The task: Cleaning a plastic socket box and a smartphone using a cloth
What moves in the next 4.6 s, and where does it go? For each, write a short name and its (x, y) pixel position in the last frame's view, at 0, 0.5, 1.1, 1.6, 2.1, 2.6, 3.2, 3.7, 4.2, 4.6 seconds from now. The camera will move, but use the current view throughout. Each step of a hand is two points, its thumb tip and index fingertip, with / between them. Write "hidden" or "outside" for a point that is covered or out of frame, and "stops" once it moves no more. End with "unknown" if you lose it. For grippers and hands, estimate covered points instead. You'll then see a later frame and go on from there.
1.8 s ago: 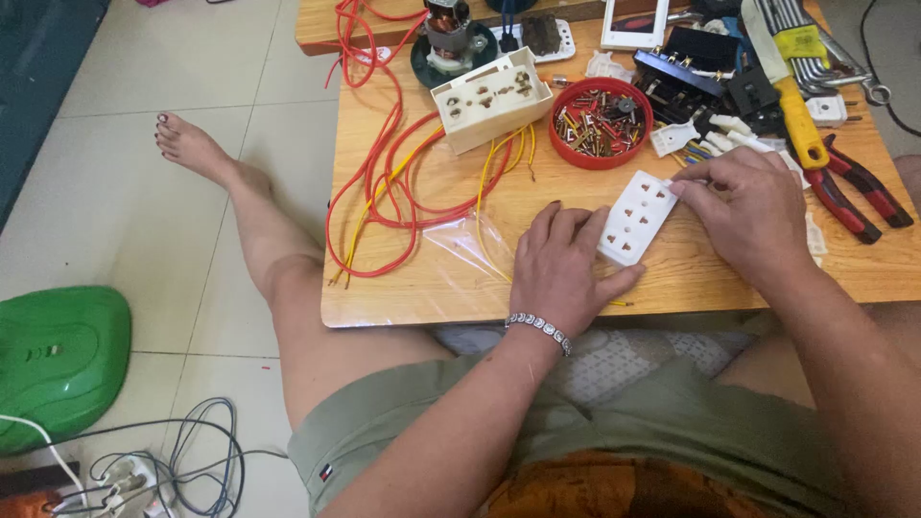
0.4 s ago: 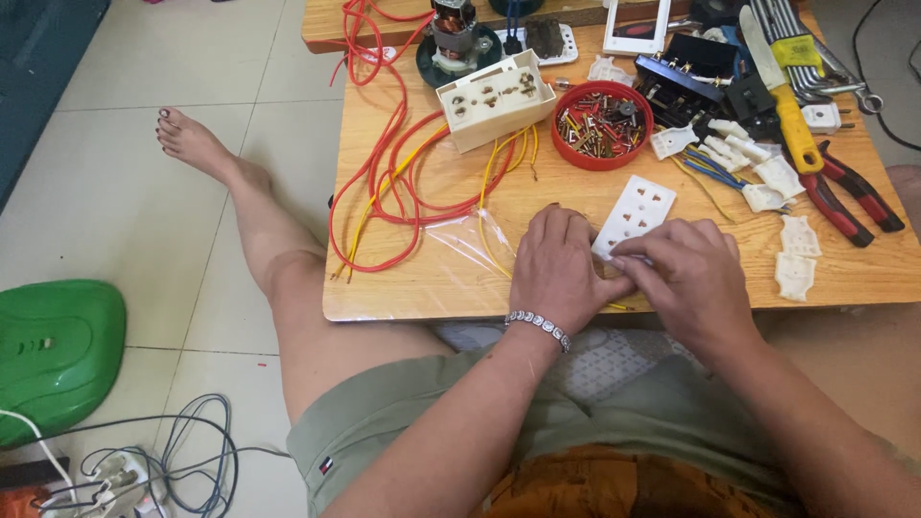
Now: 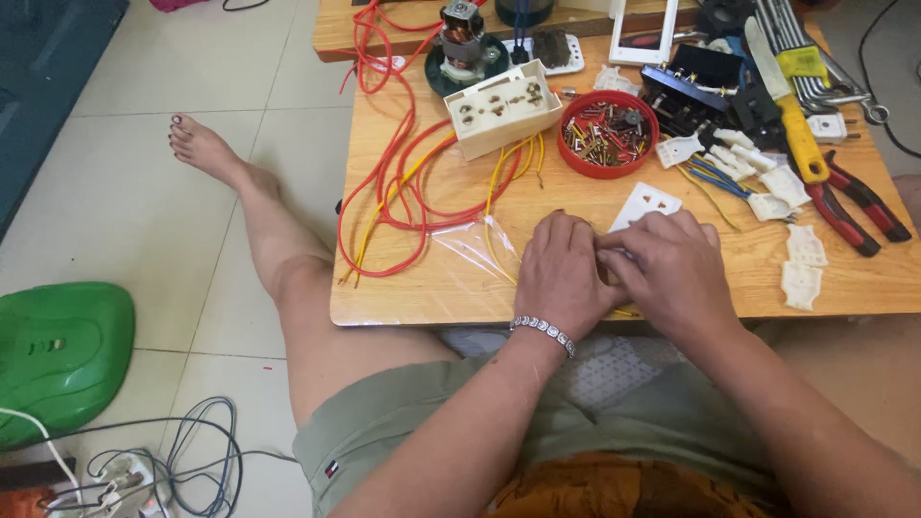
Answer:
small white cleaning cloth wad: (630, 251) (648, 238) (644, 243) (647, 246) (684, 199) (636, 228) (651, 192) (641, 192) (695, 179) (682, 178)
left hand: (620, 275)/(588, 250) (638, 275)/(593, 238) (638, 274)/(598, 238) (640, 279)/(600, 239) (623, 254)/(607, 213) (620, 261)/(612, 216) (621, 261)/(594, 209) (619, 263)/(595, 212) (618, 264)/(600, 208) (609, 258)/(619, 215)
right hand: (606, 258)/(602, 248) (655, 246)/(661, 240) (649, 248)/(654, 243) (657, 257)/(662, 249) (692, 204)/(700, 199) (644, 235)/(645, 222) (661, 196)/(661, 190) (655, 197)/(652, 193) (714, 186)/(713, 182) (693, 186)/(696, 179)

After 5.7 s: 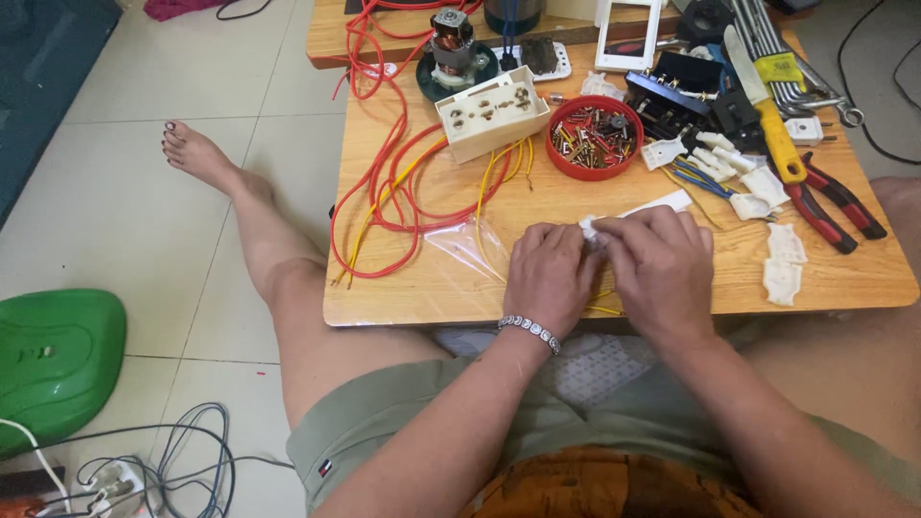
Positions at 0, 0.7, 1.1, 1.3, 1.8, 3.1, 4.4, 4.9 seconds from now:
white plastic three-outlet socket cover: (646, 214) (623, 216) (608, 216) (606, 208) (612, 208) (609, 223) (601, 226) (596, 224)
small white cleaning cloth wad: (590, 227) (667, 182) (628, 180) (621, 193) (634, 190) (650, 192) (624, 212) (606, 192)
left hand: (597, 252)/(583, 243) (600, 262)/(596, 220) (618, 244)/(600, 228) (630, 218)/(615, 208) (638, 221)/(624, 203) (609, 264)/(579, 205) (604, 261)/(575, 208) (606, 257)/(574, 210)
right hand: (604, 241)/(598, 226) (680, 198)/(678, 185) (648, 190)/(629, 166) (641, 195)/(615, 177) (657, 193)/(629, 176) (659, 207)/(659, 194) (627, 224)/(625, 202) (614, 203)/(617, 195)

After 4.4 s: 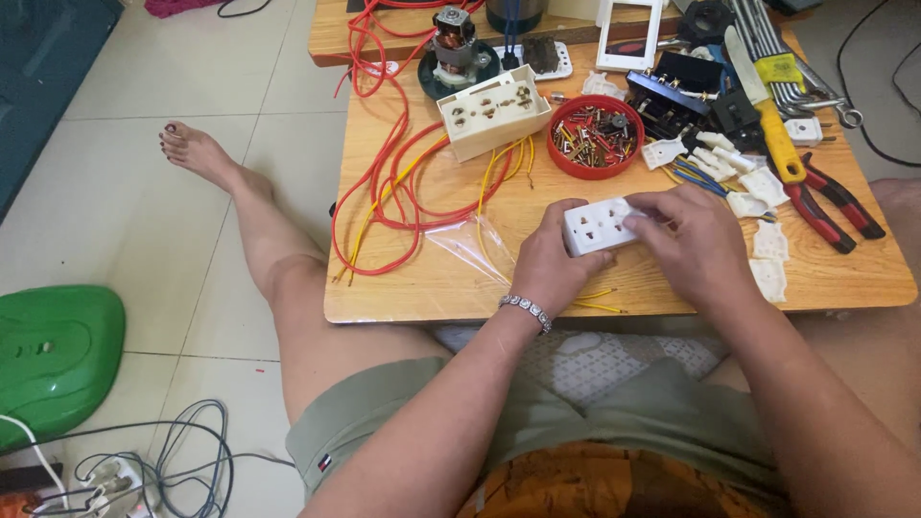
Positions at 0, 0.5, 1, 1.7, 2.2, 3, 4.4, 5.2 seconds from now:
white plastic three-outlet socket cover: (606, 226) (601, 224) (607, 220) (609, 222) (614, 217) (610, 217) (583, 226) (603, 222)
small white cleaning cloth wad: (629, 213) (611, 193) (611, 230) (637, 227) (646, 189) (661, 218) (577, 196) (614, 191)
right hand: (632, 225)/(630, 203) (619, 203)/(622, 196) (621, 243)/(623, 232) (654, 239)/(653, 227) (662, 198)/(665, 190) (677, 218)/(672, 212) (583, 204)/(583, 194) (628, 199)/(628, 191)

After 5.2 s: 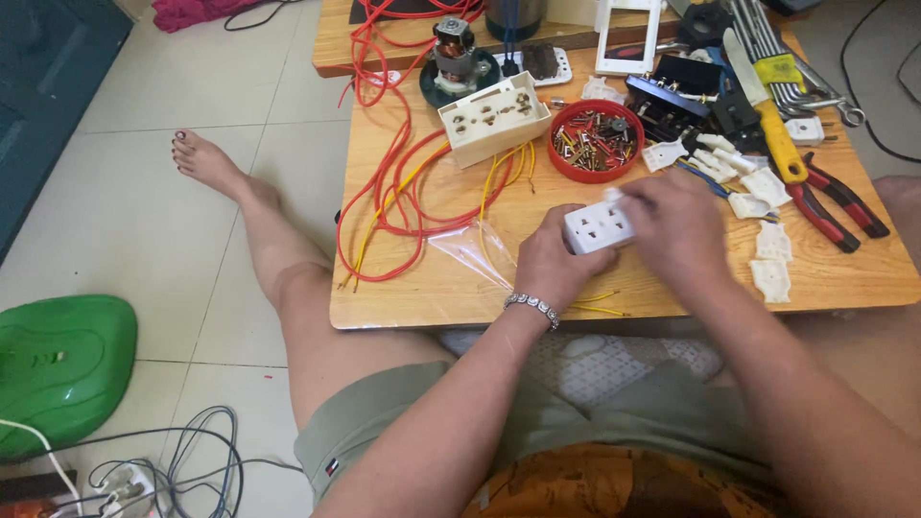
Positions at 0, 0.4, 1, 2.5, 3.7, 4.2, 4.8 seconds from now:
white plastic three-outlet socket cover: (603, 226) (607, 221) (614, 221) (621, 228) (623, 229) (617, 229) (612, 230)
small white cleaning cloth wad: (613, 196) (604, 234) (644, 192) (653, 206) (668, 203) (644, 208) (640, 212)
left hand: (613, 258)/(579, 216) (611, 255)/(578, 214) (609, 261)/(580, 213) (599, 239)/(594, 237) stops
right hand: (627, 204)/(627, 195) (614, 243)/(610, 234) (658, 196)/(657, 189) (676, 211)/(662, 192) (673, 211)/(686, 208) (648, 214)/(659, 210) (645, 217)/(654, 213)

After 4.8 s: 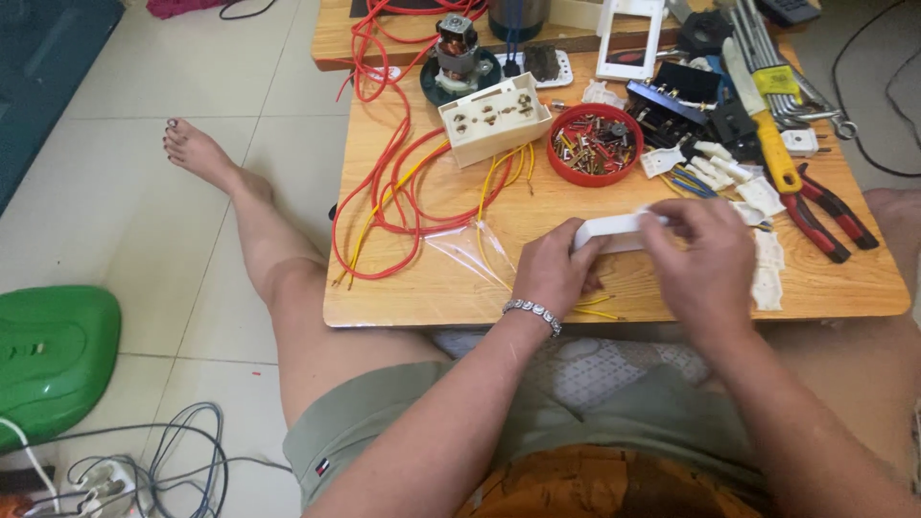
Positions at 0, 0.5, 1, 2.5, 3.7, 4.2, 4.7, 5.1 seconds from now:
white plastic three-outlet socket cover: (616, 233) (616, 233) (605, 238) (590, 247) (595, 246) (588, 244) (590, 245) (592, 253)
small white cleaning cloth wad: (645, 216) (648, 214) (620, 223) (594, 227) (603, 223) (588, 222) (589, 227) (591, 238)
left hand: (603, 244)/(596, 243) (633, 261)/(589, 203) (615, 274)/(593, 224) (609, 274)/(590, 228) (612, 274)/(598, 220) (612, 271)/(592, 222) (609, 268)/(590, 220) (613, 283)/(598, 230)
right hand: (650, 221)/(658, 218) (654, 221)/(662, 213) (623, 229)/(633, 222) (596, 238)/(606, 230) (601, 239)/(615, 232) (584, 237)/(597, 220) (593, 243)/(597, 230) (595, 249)/(588, 235)

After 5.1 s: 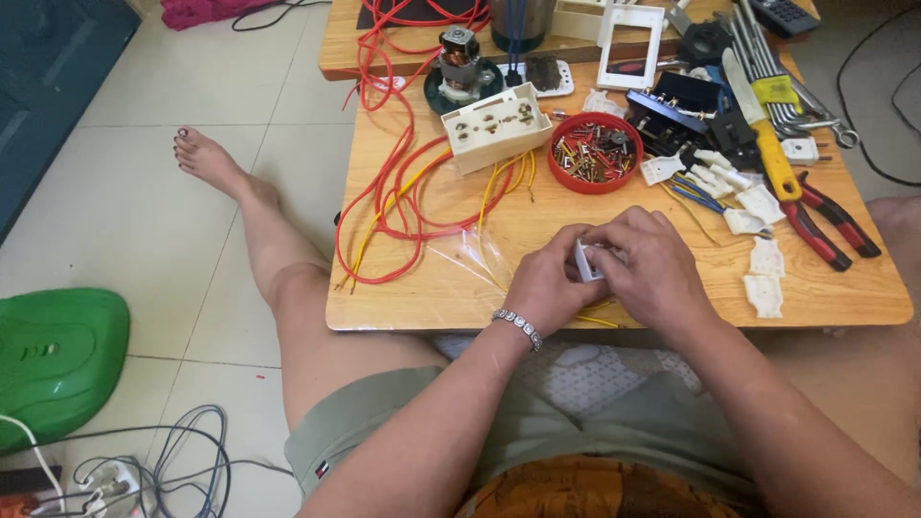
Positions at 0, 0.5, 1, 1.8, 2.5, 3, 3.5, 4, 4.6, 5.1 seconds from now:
white plastic three-outlet socket cover: (589, 260) (590, 255) (591, 252) (596, 254) (591, 258) (588, 260) (601, 257) (594, 259) (619, 244) (596, 254)
small white cleaning cloth wad: (587, 246) (590, 245) (591, 244) hidden hidden hidden hidden hidden (671, 227) (605, 237)
right hand: (591, 257)/(584, 243) (595, 264)/(593, 257) (599, 262)/(602, 251) (603, 280)/(592, 265) (600, 280)/(597, 270) (600, 276)/(599, 272) (623, 267)/(626, 263) (600, 276)/(602, 269) (688, 236)/(688, 227) (612, 245)/(616, 238)

